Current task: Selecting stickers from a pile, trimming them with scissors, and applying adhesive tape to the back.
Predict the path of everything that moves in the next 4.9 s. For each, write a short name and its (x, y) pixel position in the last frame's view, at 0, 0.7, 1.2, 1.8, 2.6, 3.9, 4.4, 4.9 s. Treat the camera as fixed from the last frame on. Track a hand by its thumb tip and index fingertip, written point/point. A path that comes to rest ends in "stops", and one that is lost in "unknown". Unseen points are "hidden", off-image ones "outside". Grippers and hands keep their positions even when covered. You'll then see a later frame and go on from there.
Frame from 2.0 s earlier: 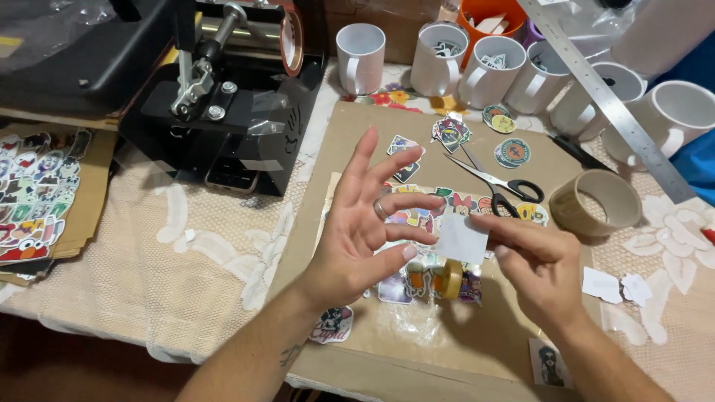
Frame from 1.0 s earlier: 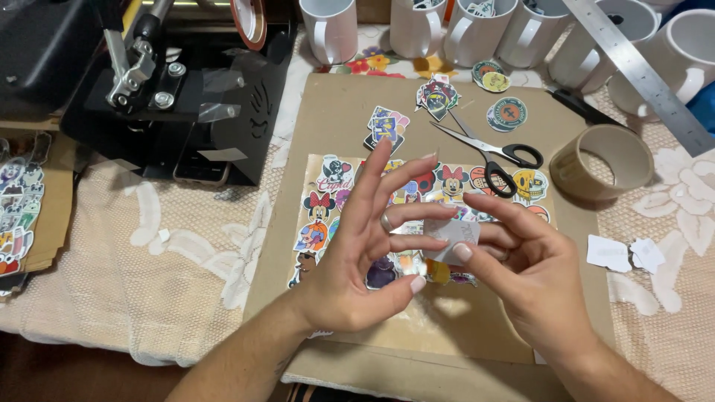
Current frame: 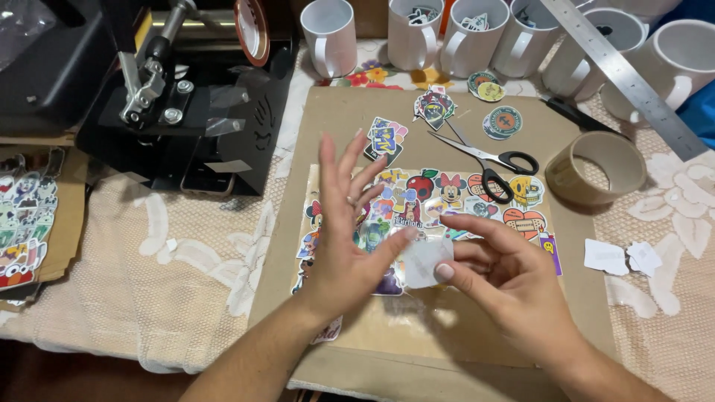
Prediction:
square white-backed sticker: (428, 262) (544, 276) (637, 287) stops
blue and yellow sticker: (383, 140) (383, 140) (383, 140) (383, 140) (393, 150) (388, 202) (380, 199) (449, 199)
left hand: (412, 228)/(325, 139) (358, 265)/(371, 138) (346, 259)/(375, 140) (356, 209)/(241, 182) (364, 197)/(264, 139) (373, 206)/(305, 133) (365, 202)/(289, 134) (368, 203)/(314, 138)
right hand: (443, 270)/(443, 222) (545, 252)/(549, 235) (445, 246)/(439, 233) (405, 162)/(406, 136) (405, 157)/(424, 99) (397, 202)/(408, 217) (400, 200)/(404, 198) (464, 202)/(463, 217)

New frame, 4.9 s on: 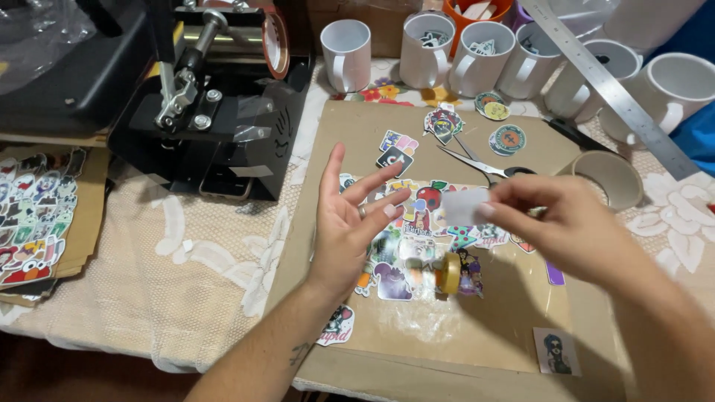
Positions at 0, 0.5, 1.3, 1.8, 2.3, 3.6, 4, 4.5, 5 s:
blue and yellow sticker: (465, 207) (625, 281) stops
black TikTok logo sticker: (392, 161) (392, 161) (392, 161) (391, 161) (407, 148) (400, 190) (405, 196) (487, 232) (558, 263)
left hand: (393, 207)/(340, 145) (419, 237)/(402, 159) (421, 235)/(394, 155) (357, 198)/(292, 142) (369, 195)/(301, 142) (382, 201)/(349, 150) (385, 204)/(349, 153) (399, 213)/(399, 162) (392, 245)/(448, 219)
right hand: (480, 210)/(478, 225) (644, 238)/(646, 237) (452, 218)/(449, 218) (389, 182)/(401, 131) (421, 157)/(434, 108) (402, 195)/(404, 201) (397, 202)/(407, 193) (506, 233)/(497, 240) (593, 257)/(596, 246)

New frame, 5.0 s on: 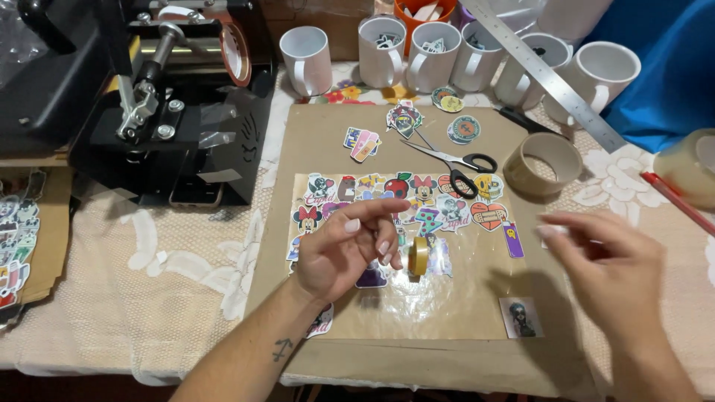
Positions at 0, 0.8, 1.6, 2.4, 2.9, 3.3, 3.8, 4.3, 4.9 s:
black TikTok logo sticker: (515, 238) (608, 271) stops
narrow pink and yellow sticker: (364, 145) (364, 145) (373, 141) (387, 179) (402, 218) stops
left hand: (356, 232)/(408, 205) (367, 233)/(407, 200) (363, 156)/(369, 152) (359, 148)/(369, 137) (395, 222)/(405, 197) (399, 228)/(403, 196) (399, 227)/(402, 191) (397, 230)/(395, 190) (399, 230)/(389, 192)
right hand: (542, 229)/(544, 218) (420, 206)/(419, 206) (438, 190)/(437, 184) (451, 193)/(437, 194) (416, 231)/(417, 228) (416, 230)/(415, 231) (417, 229)/(416, 227) (412, 222)/(414, 220) (414, 214)/(426, 197)

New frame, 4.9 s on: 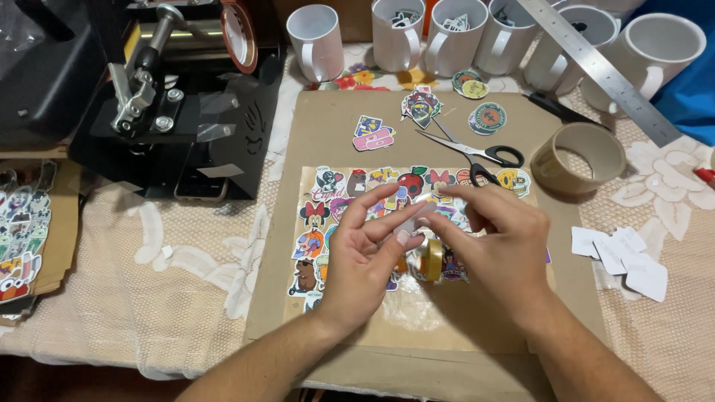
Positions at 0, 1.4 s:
narrow pink and yellow sticker: (412, 221) (471, 215)
right hand: (425, 213)/(440, 194) (493, 197)/(487, 201)

